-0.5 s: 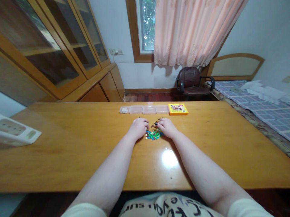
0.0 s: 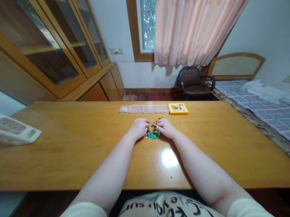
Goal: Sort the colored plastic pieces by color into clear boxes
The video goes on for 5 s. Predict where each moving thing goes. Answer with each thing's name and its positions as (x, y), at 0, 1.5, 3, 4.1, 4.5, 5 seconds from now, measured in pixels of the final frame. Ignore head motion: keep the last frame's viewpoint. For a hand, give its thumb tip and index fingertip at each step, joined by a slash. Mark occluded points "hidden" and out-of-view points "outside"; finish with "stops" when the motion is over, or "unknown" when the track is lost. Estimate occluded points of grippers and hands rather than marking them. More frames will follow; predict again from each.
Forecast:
small brown plastic pieces: (154, 125) (153, 126) (155, 124) hidden hidden (164, 118)
left hand: (147, 128)/(150, 131) (146, 128)/(149, 131) (146, 127)/(152, 126) (144, 125)/(148, 119) (144, 125)/(148, 120) (145, 126)/(151, 121)
right hand: (154, 127)/(155, 131) (153, 129)/(154, 132) (158, 121)/(157, 124) (151, 132)/(149, 124) (154, 127)/(155, 120) (168, 114)/(162, 115)

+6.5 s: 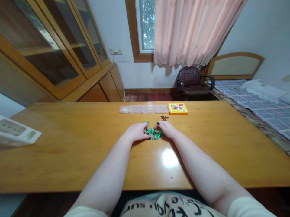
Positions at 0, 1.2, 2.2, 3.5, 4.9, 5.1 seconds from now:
left hand: (150, 138)/(147, 132) (149, 125)/(151, 125) (150, 132)/(151, 130) (149, 128)/(150, 128) (152, 126)/(153, 124) (152, 126)/(153, 125)
right hand: (157, 123)/(155, 130) (155, 132)/(155, 133) (162, 119)/(163, 121) (156, 125)/(156, 126) (154, 127)/(154, 127) (154, 128)/(155, 127)

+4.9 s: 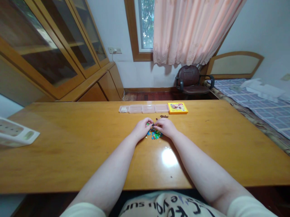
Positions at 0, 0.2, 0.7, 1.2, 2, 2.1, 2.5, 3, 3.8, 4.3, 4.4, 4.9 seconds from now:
left hand: (151, 125)/(153, 124) (152, 126)/(153, 124) (150, 124)/(153, 123) (143, 132)/(144, 132) (143, 133)/(144, 133) (144, 133)/(144, 133) (144, 132)/(144, 134) (144, 130)/(143, 133) (144, 129)/(143, 132) (152, 126)/(153, 126) (152, 126)/(153, 126) (154, 129)/(157, 121)
right hand: (153, 127)/(154, 127) (153, 127)/(154, 127) (154, 127)/(154, 127) (161, 119)/(161, 122) (154, 127)/(155, 129) (154, 127)/(155, 129) (153, 135)/(152, 135) (154, 138)/(152, 138) (154, 128)/(154, 129) (152, 128)/(152, 127) (153, 127)/(152, 127) (160, 121)/(158, 120)

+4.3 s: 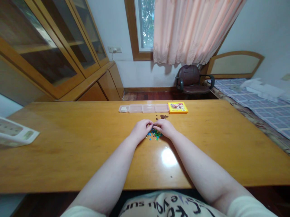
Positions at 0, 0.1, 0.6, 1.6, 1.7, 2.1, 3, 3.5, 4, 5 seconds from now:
left hand: (152, 125)/(153, 125) (152, 126)/(153, 125) (154, 129)/(157, 121) (144, 131)/(144, 133) (144, 131)/(144, 132) (143, 133)/(143, 133) (148, 125)/(149, 126) (149, 124)/(152, 119) (150, 126)/(153, 126) (149, 125)/(153, 125)
right hand: (152, 127)/(152, 127) (153, 127)/(152, 127) (160, 120)/(158, 119) (156, 136)/(153, 136) (155, 135)/(153, 136) (154, 132)/(153, 132) (156, 136)/(155, 135) (155, 134)/(155, 133) (155, 133)/(154, 133) (160, 121)/(160, 122)

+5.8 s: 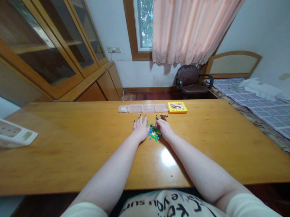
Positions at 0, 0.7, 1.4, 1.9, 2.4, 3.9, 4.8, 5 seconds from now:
small brown plastic pieces: (163, 118) hidden hidden hidden (163, 120) (174, 119) (177, 116) (176, 117)
left hand: (150, 126)/(146, 117) (150, 124)/(148, 117) (150, 124)/(148, 117) (150, 125)/(148, 117) (150, 125)/(147, 117) (150, 125)/(148, 118) (145, 124)/(147, 118) (142, 123)/(146, 119)
right hand: (158, 120)/(158, 125) (154, 125)/(154, 116) (158, 121)/(164, 115) (155, 123)/(159, 115) (159, 122)/(167, 115) (180, 108)/(177, 117) (185, 105)/(182, 113) (176, 111)/(175, 116)

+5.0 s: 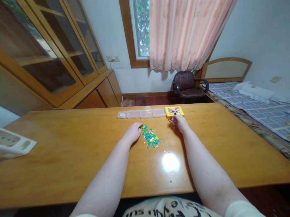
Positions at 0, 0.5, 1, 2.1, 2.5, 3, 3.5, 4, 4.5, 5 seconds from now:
left hand: (140, 129)/(144, 125) (142, 129)/(145, 128) (145, 129)/(148, 127) (145, 131)/(150, 128) (143, 128)/(147, 128) (144, 130)/(145, 132) stops
right hand: (173, 115)/(173, 121) (158, 127)/(155, 123) (156, 130)/(152, 129) (155, 129)/(151, 125) (153, 130)/(151, 126) (155, 131)/(150, 130) (153, 134)/(148, 130) (152, 134)/(148, 131) (152, 133)/(148, 129) (155, 130)/(152, 130)

